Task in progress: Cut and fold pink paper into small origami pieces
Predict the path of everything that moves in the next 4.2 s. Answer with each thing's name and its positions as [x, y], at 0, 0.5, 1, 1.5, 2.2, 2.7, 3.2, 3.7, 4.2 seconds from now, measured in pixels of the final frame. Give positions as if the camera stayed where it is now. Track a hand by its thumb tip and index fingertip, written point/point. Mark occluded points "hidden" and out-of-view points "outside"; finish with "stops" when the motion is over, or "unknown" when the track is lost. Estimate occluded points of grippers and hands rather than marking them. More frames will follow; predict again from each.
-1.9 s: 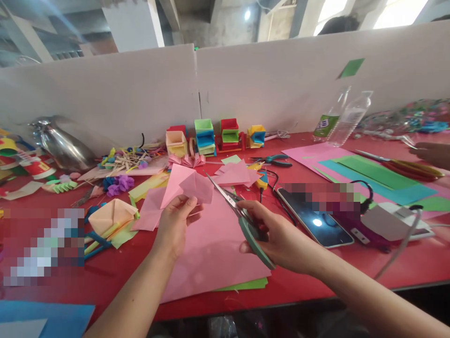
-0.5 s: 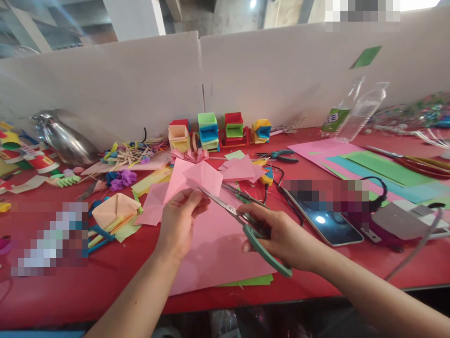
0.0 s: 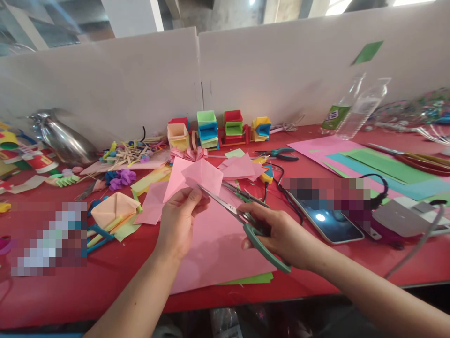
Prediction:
green-handled scissors: [243, 218] [245, 219] [244, 219] [245, 218] [245, 219] [244, 218] [259, 195] [258, 189] [249, 226]
small folded pink paper: [205, 177] [209, 179] [210, 179] [212, 180] [216, 181] [218, 182] [224, 193] [235, 200] [205, 184]
left hand: [200, 189]/[200, 193] [206, 191]/[205, 194] [205, 191]/[204, 195] [202, 189]/[204, 195] [206, 193]/[209, 198] [207, 192]/[210, 198] [218, 200]/[220, 204] [222, 204]/[218, 194] [201, 191]/[196, 196]
right hand: [238, 242]/[236, 218] [239, 243]/[238, 217] [239, 241]/[238, 217] [238, 241]/[239, 217] [239, 242]/[239, 218] [239, 241]/[240, 218] [255, 191]/[251, 198] [244, 205]/[249, 190] [239, 248]/[241, 220]

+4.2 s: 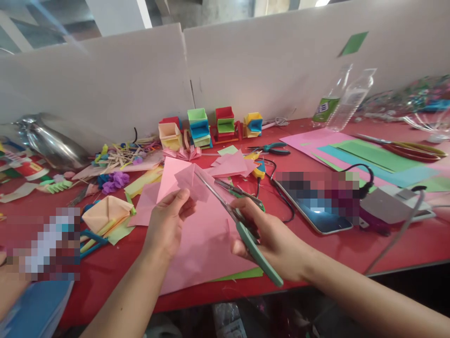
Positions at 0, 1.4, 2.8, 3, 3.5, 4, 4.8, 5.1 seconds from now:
green-handled scissors: [238, 221] [230, 223] [232, 224] [230, 224] [231, 222] [250, 194] [241, 190] [241, 190]
small folded pink paper: [194, 182] [197, 179] [207, 183] [208, 185] [208, 185] [207, 193] [229, 227] [224, 224]
left hand: [190, 189]/[186, 194] [189, 188]/[189, 192] [199, 194]/[199, 197] [201, 195]/[203, 198] [200, 194]/[200, 198] [201, 195]/[200, 203] [224, 220]/[224, 224] [219, 218]/[222, 221]
right hand: [228, 243]/[231, 215] [227, 244]/[225, 222] [224, 245]/[227, 222] [224, 245]/[227, 223] [222, 240]/[226, 222] [253, 198]/[255, 193] [226, 206]/[228, 212] [225, 208]/[228, 214]

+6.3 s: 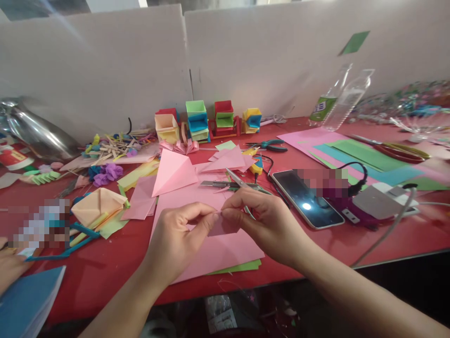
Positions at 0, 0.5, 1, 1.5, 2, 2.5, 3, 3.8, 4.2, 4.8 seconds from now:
small folded pink paper: [221, 223] [208, 197] [210, 198] [205, 191] [205, 191] [208, 192] [212, 197] [206, 202] [208, 209] [209, 213]
left hand: [218, 216]/[226, 216] [221, 207]/[222, 206] [217, 208]/[214, 214] [206, 201]/[207, 189] [205, 200]/[207, 183] [207, 200]/[205, 177] [207, 203]/[212, 180] [199, 206]/[213, 184] [202, 212]/[216, 184] [200, 216]/[221, 187]
right hand: [229, 211]/[226, 220] [224, 209]/[217, 206] [215, 220]/[219, 210] [216, 206]/[208, 201] [213, 201]/[205, 186] [214, 201]/[206, 181] [222, 202]/[208, 178] [213, 217]/[204, 194] [212, 230]/[208, 203] [211, 243]/[212, 215]

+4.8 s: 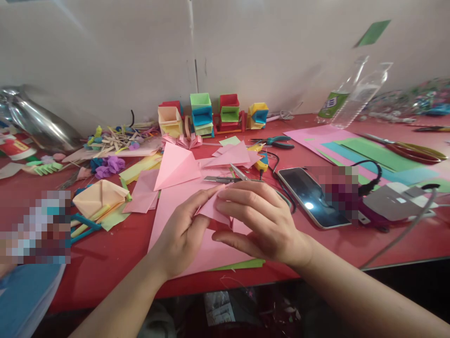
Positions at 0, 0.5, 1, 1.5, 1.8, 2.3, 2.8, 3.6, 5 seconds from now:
small folded pink paper: [214, 208] [210, 217] [214, 221] [216, 223] [219, 209] [222, 194] [224, 195] [225, 194] [227, 198]
left hand: [204, 212]/[228, 182] [202, 209]/[222, 193] [211, 205]/[227, 200] [212, 204]/[232, 208] [227, 227]/[212, 181] [218, 205]/[221, 196] [214, 203]/[217, 200] [218, 210]/[226, 204] [218, 210]/[225, 204]
right hand: [216, 240]/[218, 211] [218, 245]/[215, 213] [221, 227]/[220, 217] [226, 214]/[226, 214] [233, 195]/[234, 200] [234, 196]/[233, 194] [234, 197]/[234, 192] [240, 194]/[236, 199] [232, 204]/[232, 204]

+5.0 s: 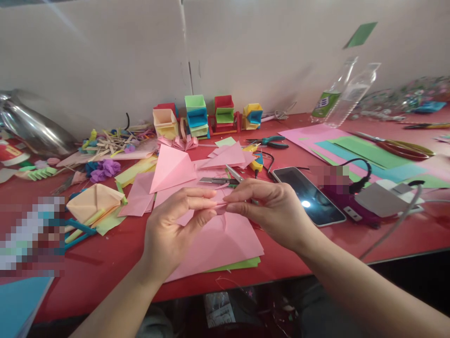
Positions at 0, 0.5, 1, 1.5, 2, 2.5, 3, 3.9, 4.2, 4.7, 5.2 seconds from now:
small folded pink paper: [219, 199] [214, 202] [215, 203] [216, 203] [218, 201] [219, 199] [219, 202] [223, 220] [208, 190] [218, 195] [217, 194]
left hand: [211, 211]/[217, 205] [210, 208]/[207, 201] [213, 208]/[217, 200] [215, 207]/[218, 198] [215, 206]/[218, 197] [215, 207]/[217, 197] [215, 205]/[219, 201] [217, 206]/[215, 215] [199, 191]/[200, 200] [217, 202]/[220, 203] [220, 206]/[223, 207]
right hand: [224, 205]/[224, 205] [223, 203]/[225, 206] [221, 204]/[221, 205] [223, 202]/[221, 201] [224, 199]/[225, 200] [229, 200]/[232, 201] [224, 200]/[225, 205] [222, 194]/[217, 200] [214, 208]/[220, 177] [229, 200]/[225, 170] [222, 205]/[223, 185]

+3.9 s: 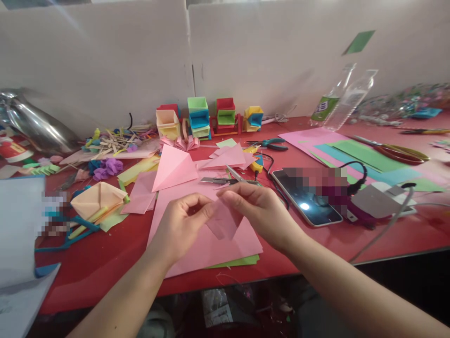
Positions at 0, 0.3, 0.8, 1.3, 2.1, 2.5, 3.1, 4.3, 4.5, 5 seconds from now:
small folded pink paper: [224, 218] [211, 189] [220, 194] [219, 193] [222, 194] [216, 195] [217, 201] [207, 192] [208, 191] [211, 201]
left hand: [219, 204]/[217, 213] [202, 190]/[202, 199] [219, 201]/[221, 202] [222, 204]/[225, 206] [224, 211]/[228, 217] [215, 200]/[217, 205] [230, 212]/[224, 211] [207, 200]/[204, 177] [206, 202]/[205, 176] [211, 209]/[212, 178]
right hand: [224, 193]/[219, 199] [216, 206]/[222, 177] [231, 199]/[227, 171] [224, 204]/[224, 185] [229, 204]/[245, 218] [225, 207]/[239, 217] [227, 209]/[219, 200] [220, 201]/[213, 189] [224, 202]/[216, 181] [226, 213]/[209, 189]

